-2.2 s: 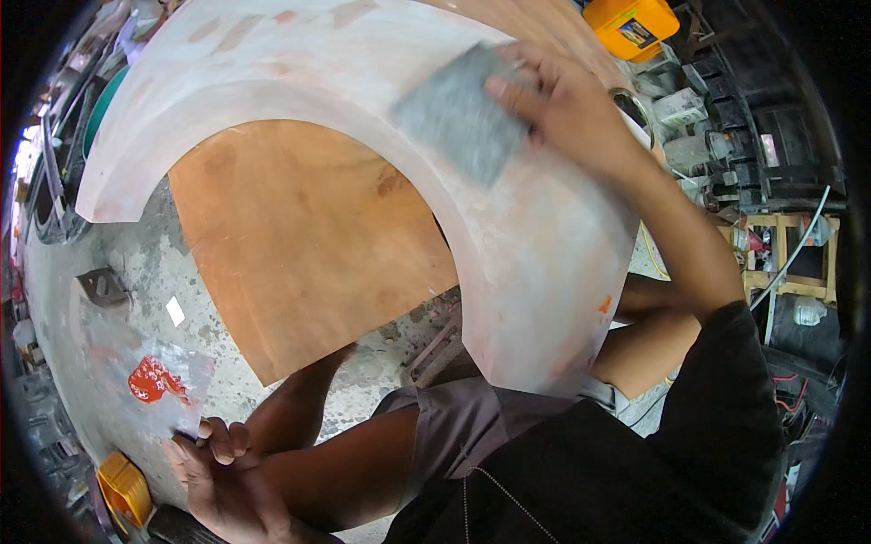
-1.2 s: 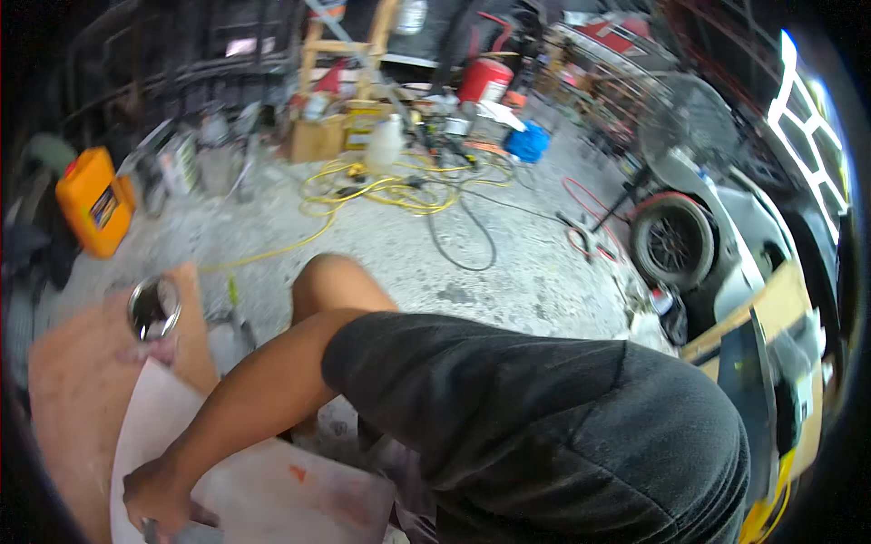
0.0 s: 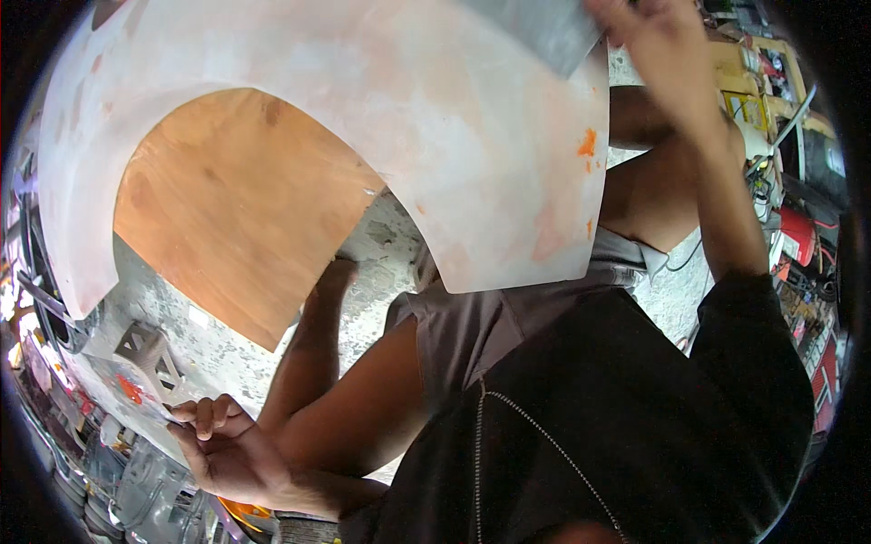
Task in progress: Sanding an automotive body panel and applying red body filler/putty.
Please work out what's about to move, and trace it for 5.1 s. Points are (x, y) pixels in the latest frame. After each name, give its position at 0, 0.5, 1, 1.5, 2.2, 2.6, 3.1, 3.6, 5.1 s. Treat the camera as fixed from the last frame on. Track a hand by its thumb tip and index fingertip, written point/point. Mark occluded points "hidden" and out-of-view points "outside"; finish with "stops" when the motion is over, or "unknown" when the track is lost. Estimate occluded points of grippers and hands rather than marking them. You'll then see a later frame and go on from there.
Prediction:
metal mixing plate with red putty: (133, 394) (148, 387) (142, 375) (145, 368) (154, 358) (156, 367) (170, 387) (186, 407) (142, 436)
plain dark metal spreader: (544, 24) (547, 84) (546, 130) (544, 286) (519, 205) (469, 134) (472, 138) (508, 67) hidden
left hand: (171, 434)/(174, 414) (177, 430)/(181, 409) (175, 412)/(180, 393) (182, 401)/(188, 382) (183, 399)/(190, 378) (184, 418)/(187, 396) (200, 439)/(204, 426) (212, 453)/(217, 442) (193, 479)/(189, 467)
right hand: outside (668, 213)/(674, 190) (608, 169)/(576, 154) (582, 311)/(558, 330) (578, 251)/(544, 253) (565, 186)/(516, 172) (539, 148)/(461, 185) (551, 77)/(492, 108) unknown

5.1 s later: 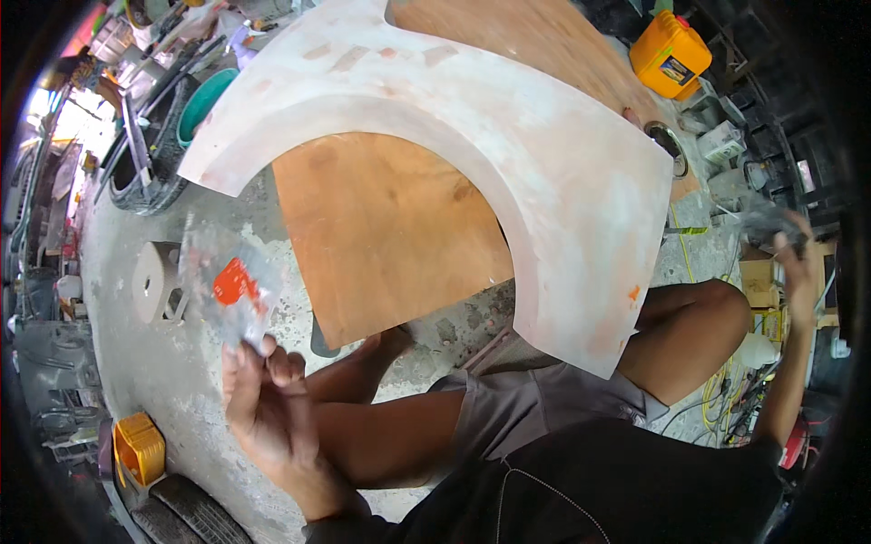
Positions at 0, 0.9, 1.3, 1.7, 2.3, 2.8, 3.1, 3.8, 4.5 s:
metal mixing plate with red putty: (231, 286) (182, 304) (315, 143) (450, 178) (475, 262) (518, 289) (508, 257) (401, 183) (393, 157)
plain dark metal spreader: (762, 224) (788, 175) (675, 101) (625, 161) (645, 163) stops
left hand: (235, 358)/(243, 347) (215, 367)/(214, 312) (322, 225)/(324, 210) (463, 237)/(446, 205) (511, 309)/(483, 262) (558, 332)/(531, 306) (554, 313)/(530, 309) (379, 226)/(386, 199) (365, 194)/(383, 199)
right hand: (780, 234)/(778, 213) (809, 187)/(807, 179) (714, 116)/(703, 112) (654, 157)/(657, 142) (666, 147)/(661, 127) (590, 316)/(586, 309) (593, 286)/(594, 278) (745, 140)/(737, 147) (689, 215)/(683, 214)

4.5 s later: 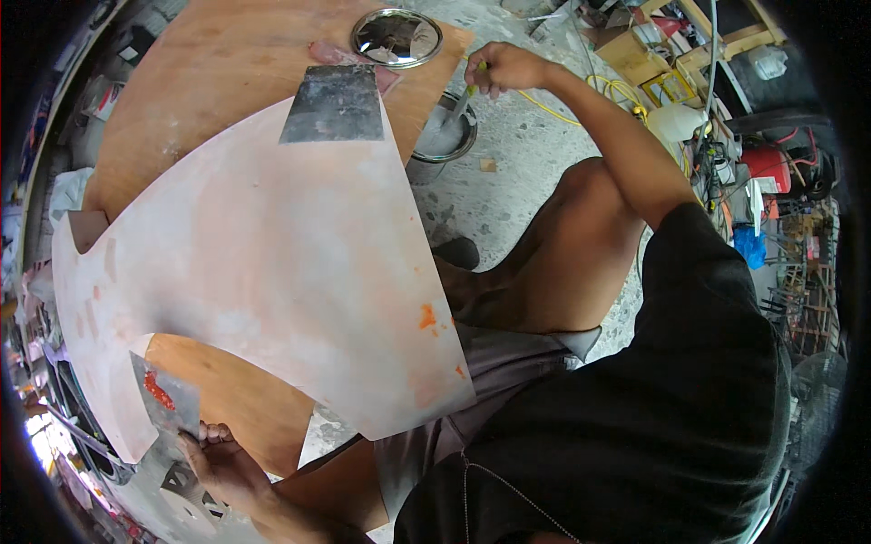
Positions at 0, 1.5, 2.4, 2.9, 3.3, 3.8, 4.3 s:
metal mixing plate with red putty: (165, 394) (380, 49) (430, 47) (422, 47) (418, 36) outside (158, 101)
long stir stick with yellow-green handle: (464, 99) (528, 31) (531, 23) outside (551, 12) (515, 47) (446, 100)
left hand: (181, 441)/(190, 428) (367, 68)/(367, 67) (413, 60)/(410, 70) (404, 58)/(408, 68) (392, 55)/(399, 66) (350, 28)/(362, 30) (130, 186)/(146, 161)
right hand: (479, 81)/(472, 83) outside outside outside outside outside (412, 28)/(421, 8)

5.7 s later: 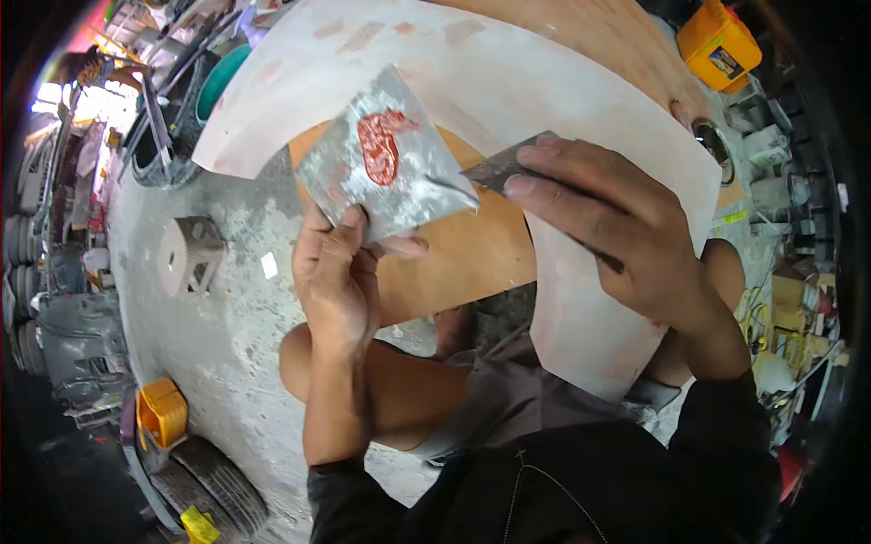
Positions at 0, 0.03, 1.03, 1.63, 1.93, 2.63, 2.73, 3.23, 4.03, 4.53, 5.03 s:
metal mixing plate with red putty: (385, 159) (381, 158) (401, 189) (401, 162) (431, 174) (431, 190) (429, 195) (364, 172) (449, 209) (492, 236) (521, 292)
plain dark metal spreader: (524, 177) (524, 181) (489, 222) (533, 204) (522, 225) (546, 204) (531, 207) (530, 240) (657, 152) (620, 189) (591, 231)
left hand: (346, 215)/(352, 171) (347, 214)/(353, 172) (375, 205)/(389, 192) (384, 199)/(393, 167) (434, 218)/(435, 183) (446, 227)/(418, 196) (443, 227)/(415, 204) (383, 220)/(355, 189) (437, 250)/(433, 209) (463, 268)/(466, 208) (503, 305)/(519, 254)
right hand: (564, 221)/(529, 183) (560, 227)/(523, 193) (524, 253)/(476, 236) (584, 236)/(549, 224) (533, 265)/(519, 254) (596, 231)/(545, 219) (572, 239)/(520, 227) (553, 268)/(511, 265) (692, 155)/(653, 112) (645, 214)/(606, 166) (614, 295)/(582, 280)

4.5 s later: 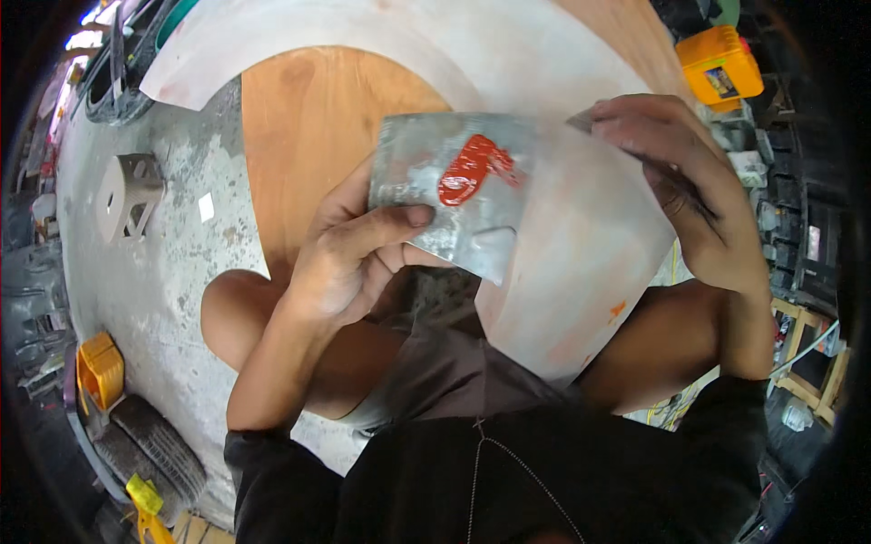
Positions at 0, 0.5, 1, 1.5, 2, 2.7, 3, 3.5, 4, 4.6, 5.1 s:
metal mixing plate with red putty: (453, 188) (478, 258) (474, 270) (475, 269) (480, 220) (437, 158) (419, 163) (422, 152) (421, 162) (439, 183) (458, 200)
plain dark metal spreader: (633, 156) (576, 199) (550, 228) (563, 233) (566, 207) (536, 190) (550, 171) (583, 188) (546, 206) (564, 174) (571, 190)
left hand: (414, 220)/(427, 152) (456, 271)/(479, 214) (466, 287)/(493, 243) (462, 287)/(490, 241) (451, 242)/(472, 188) (422, 213)/(440, 157) (401, 208)/(414, 148) (407, 206)/(421, 149) (414, 211)/(419, 152) (435, 221)/(430, 170) (452, 233)/(452, 180)
right hand: (641, 194)/(608, 131) (585, 276)/(554, 254) (570, 307)/(536, 288) (584, 303)/(551, 283) (593, 280)/(566, 251) (525, 235)/(505, 227) (549, 209)/(516, 197) (597, 221)/(585, 125) (552, 236)/(532, 148) (578, 213)/(533, 176) (581, 240)/(542, 208)

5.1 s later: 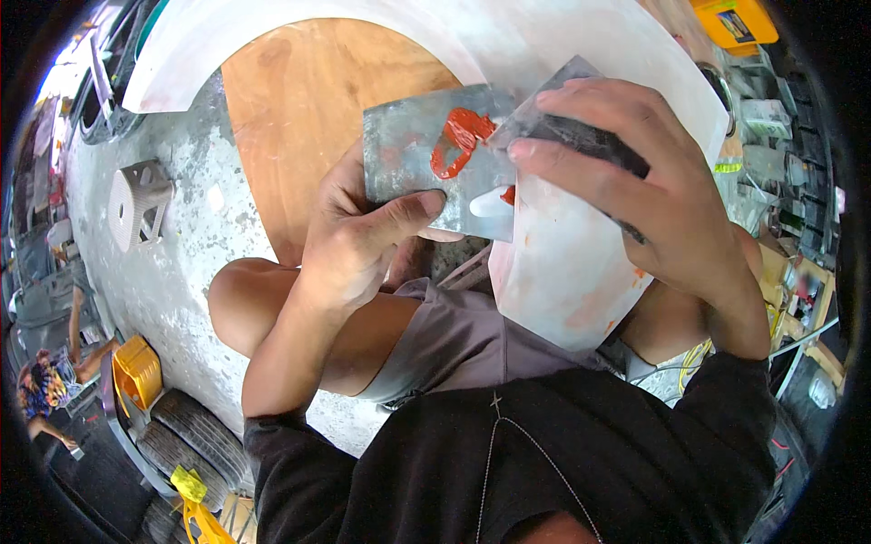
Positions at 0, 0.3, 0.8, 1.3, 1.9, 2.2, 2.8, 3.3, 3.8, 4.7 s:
metal mixing plate with red putty: (442, 158) (412, 126) (378, 114) (409, 120) (355, 84) (451, 31) (482, 136) (488, 160) (498, 160) (457, 130)
plain dark metal spreader: (572, 133) (548, 158) (558, 116) (514, 151) (558, 152) (600, 77) (684, 150) (642, 165) (636, 167) (601, 161)
left hand: (437, 195)/(434, 136) (397, 178)/(414, 120) (372, 170)/(371, 105) (424, 168)/(407, 140) (355, 131)/(339, 79) (468, 97)/(444, 39) (453, 172)/(462, 128) (470, 187)/(470, 151) (479, 191)/(483, 150) (444, 180)/(442, 129)
right hand: (591, 192)/(537, 157) (555, 206)/(528, 180) (576, 158)/(515, 132) (547, 192)/(492, 175) (560, 210)/(517, 214) (591, 137)/(583, 130) (714, 192)/(674, 113) (648, 253)/(596, 203) (645, 247)/(602, 202) (602, 212)/(576, 142)

